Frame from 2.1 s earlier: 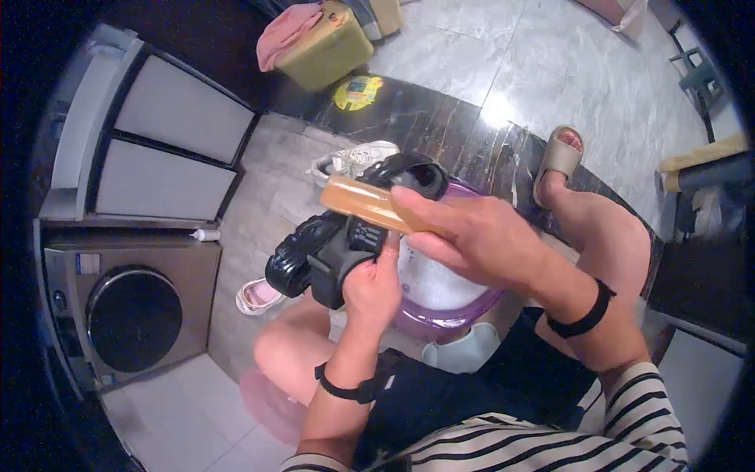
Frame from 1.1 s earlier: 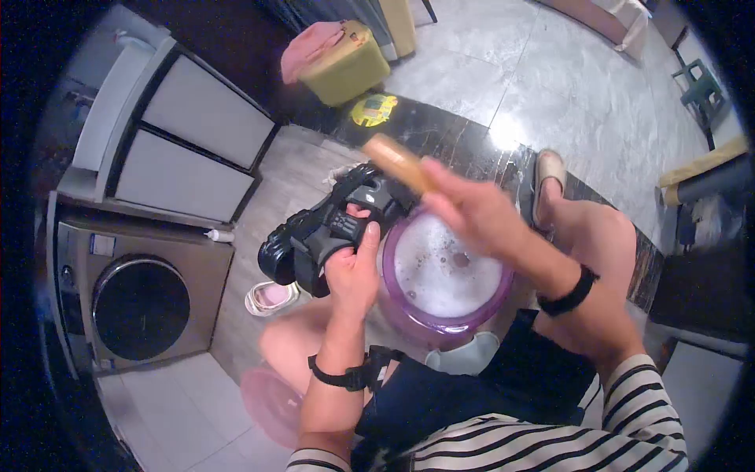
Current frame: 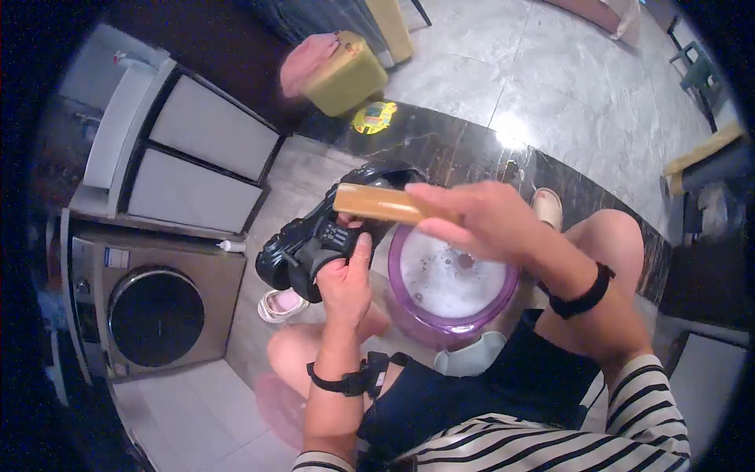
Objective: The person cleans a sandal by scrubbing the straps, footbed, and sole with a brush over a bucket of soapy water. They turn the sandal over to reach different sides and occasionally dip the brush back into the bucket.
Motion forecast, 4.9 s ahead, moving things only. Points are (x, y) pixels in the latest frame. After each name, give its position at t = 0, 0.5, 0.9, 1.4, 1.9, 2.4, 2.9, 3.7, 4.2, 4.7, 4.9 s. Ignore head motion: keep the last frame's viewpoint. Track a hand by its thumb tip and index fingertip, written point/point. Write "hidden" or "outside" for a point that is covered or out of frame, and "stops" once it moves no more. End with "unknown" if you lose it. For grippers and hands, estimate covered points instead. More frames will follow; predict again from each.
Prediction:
black strapped sandal: (337, 229) (354, 230) (363, 226) (364, 234) (360, 234) (357, 232) (381, 219) (378, 222) (380, 224) (377, 224) (371, 220)
wooden scrub brush: (392, 205) (395, 203) (434, 174) (412, 185) (399, 196) (394, 189) (423, 145) (383, 197) (385, 203) (383, 210) (391, 184)
left hand: (364, 238)/(359, 222) (381, 243)/(376, 229) (371, 236)/(367, 222) (366, 237)/(362, 225) (374, 238)/(367, 218) (354, 231)/(351, 218) (342, 233)/(359, 209) (353, 219)/(375, 202) (356, 223)/(377, 206) (340, 227)/(366, 206) (336, 224)/(364, 201)
right hand: (430, 230)/(416, 193) (437, 220)/(416, 189) (458, 190)/(439, 165) (452, 200)/(430, 173) (440, 209)/(422, 182) (431, 205)/(414, 173) (424, 193)/(425, 158) (416, 226)/(397, 194) (412, 233)/(403, 203) (412, 238)/(403, 204) (415, 213)/(411, 180)

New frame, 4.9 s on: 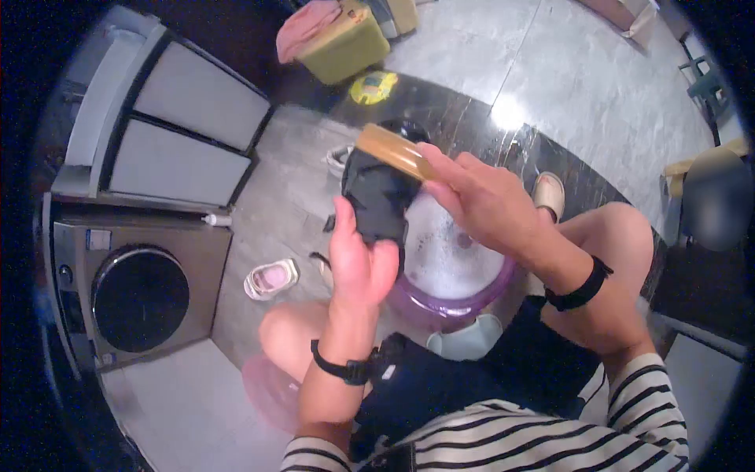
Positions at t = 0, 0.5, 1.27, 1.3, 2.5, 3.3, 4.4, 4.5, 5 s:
black strapped sandal: (377, 195) (380, 197) (375, 191) (374, 192) (378, 194) (366, 204) (381, 202) stops
wooden scrub brush: (405, 156) (407, 149) (381, 190) (392, 167) (388, 175) (415, 139) (394, 177) (404, 160) (399, 173)
left hand: (337, 198)/(370, 173) (337, 200)/(368, 176) (320, 205)/(358, 178) (321, 202)/(358, 176) (319, 205)/(363, 178) (318, 214)/(358, 185) (312, 209)/(364, 182) (311, 211)/(364, 186) (312, 212)/(359, 187)
right hand: (430, 190)/(428, 152) (436, 179)/(434, 144) (418, 218)/(412, 178) (422, 201)/(419, 160) (424, 213)/(407, 171) (441, 184)/(436, 144) (427, 213)/(417, 166) (437, 198)/(426, 150) (437, 201)/(426, 156)

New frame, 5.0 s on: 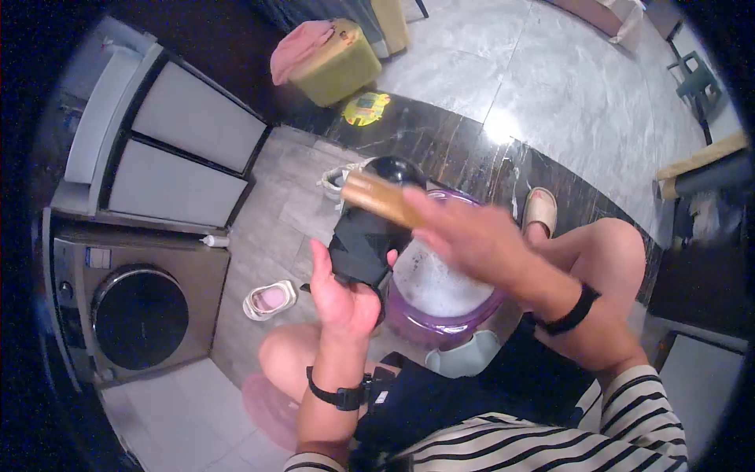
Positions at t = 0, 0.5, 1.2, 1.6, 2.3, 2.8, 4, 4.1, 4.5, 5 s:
black strapped sandal: (372, 229) (378, 227) (388, 224) (401, 245) (385, 254) (379, 258) (376, 238) (374, 240) (372, 245) (375, 248)
wooden scrub brush: (392, 203) (370, 258) (462, 117) (434, 144) (390, 211) (379, 226) (393, 194) (377, 234) (395, 199) (401, 187)
left hand: (309, 240)/(354, 216) (313, 243)/(350, 218) (314, 236)/(368, 211) (399, 256)/(409, 247) (336, 233)/(379, 228) (324, 229)/(377, 223) (317, 223)/(368, 222) (315, 225)/(364, 224) (321, 228)/(365, 231) (326, 230)/(368, 234)
right hand: (428, 229)/(417, 186) (406, 277)/(393, 234) (451, 166)/(459, 122) (435, 179)/(439, 146) (427, 243)/(407, 199) (415, 256)/(403, 220) (424, 240)/(408, 199) (423, 255)/(402, 214) (426, 239)/(414, 196) (434, 228)/(421, 187)

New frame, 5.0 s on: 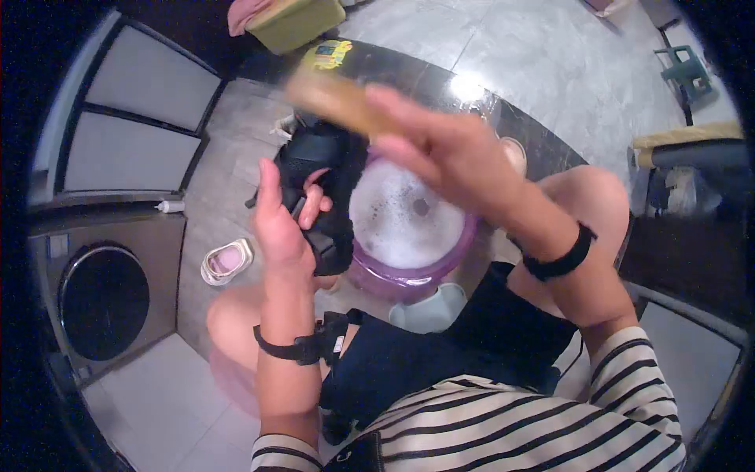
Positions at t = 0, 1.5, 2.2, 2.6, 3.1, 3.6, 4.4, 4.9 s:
black strapped sandal: (321, 183) (310, 177) (260, 187) (260, 191) (294, 176) (287, 166) (312, 177) (292, 164)
wooden scrub brush: (350, 109) (321, 177) (326, 235) (335, 201) (317, 225) (309, 218) (303, 181) (316, 213)
left hand: (265, 165)/(313, 167) (239, 169)/(283, 163) (197, 187)/(237, 168) (195, 196)/(232, 170) (220, 186)/(275, 142) (221, 173)/(273, 128) (238, 173)/(294, 132) (229, 175)/(287, 131)
right hand: (390, 155)/(374, 108) (369, 206)/(342, 155) (379, 256)/(343, 216) (383, 231)/(353, 184) (370, 259)/(340, 210) (353, 258)/(328, 202) (347, 222)/(325, 167) (366, 242)/(338, 192)

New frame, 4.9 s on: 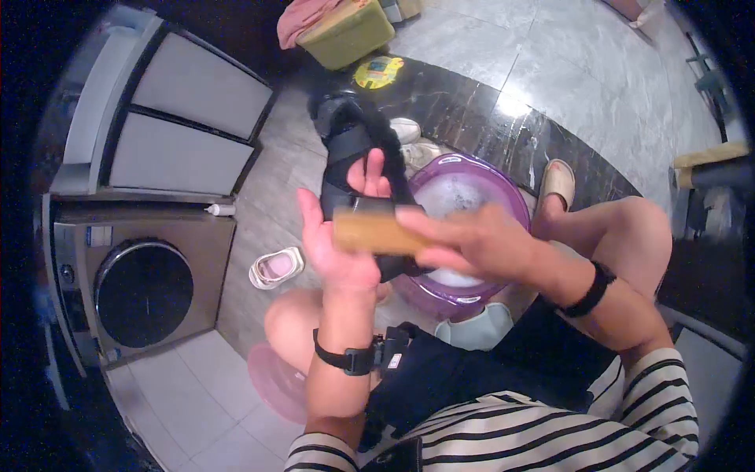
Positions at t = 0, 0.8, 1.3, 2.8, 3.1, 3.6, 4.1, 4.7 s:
black strapped sandal: (363, 185) (373, 179) (359, 174) (374, 195) (387, 195) (401, 195) (371, 204) (371, 202)
wooden scrub brush: (386, 234) (466, 209) (472, 229) (399, 156) (469, 79) (480, 95) (443, 135) (422, 168)
left hand: (299, 191)/(358, 153) (307, 195)/(360, 166) (317, 197)/(347, 168) (371, 186)/(394, 178) (398, 201)/(412, 202) (363, 195)/(393, 169) (365, 185)/(392, 161) (349, 186)/(381, 157)
right hand: (431, 264)/(408, 215) (488, 225)/(480, 210) (482, 248)/(478, 237) (431, 194)/(415, 157) (476, 119)/(483, 80) (475, 156)/(493, 100) (473, 188)/(466, 139) (447, 226)/(434, 188)

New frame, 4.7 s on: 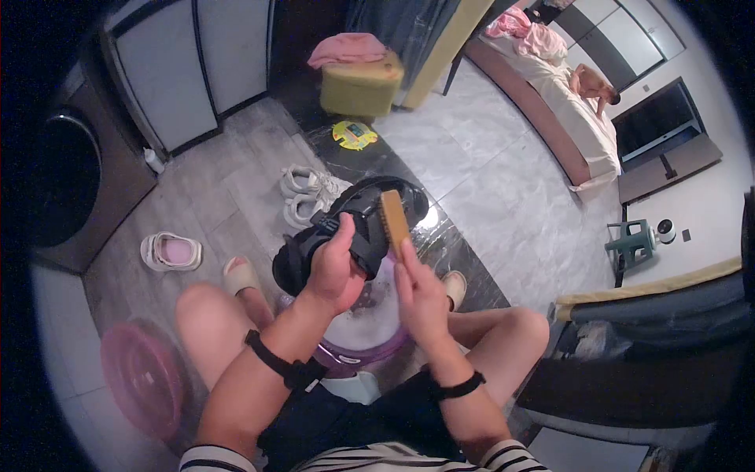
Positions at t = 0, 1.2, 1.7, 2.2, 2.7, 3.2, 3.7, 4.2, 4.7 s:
black strapped sandal: (350, 234) (369, 247) (359, 250) (347, 257) (332, 255) (334, 257) (341, 256) (339, 256) (340, 263)
wooden scrub brush: (398, 229) (463, 215) (450, 235) (392, 246) (420, 260) (402, 266) (412, 272) (423, 268) (424, 258)
left hand: (343, 212)/(375, 206) (392, 257)/(398, 251) (369, 252)/(384, 239) (372, 283)/(385, 264) (361, 282)/(370, 258) (362, 292)/(372, 273) (363, 300)/(376, 277) (364, 300)/(378, 274) (370, 288)/(391, 265)
right hand: (394, 278)/(401, 246) (442, 249)/(461, 223) (429, 271)/(460, 242) (407, 295)/(413, 258) (438, 297)/(439, 263) (435, 302)/(430, 269) (439, 309)/(433, 276) (442, 301)/(442, 265) (431, 299)/(439, 263)

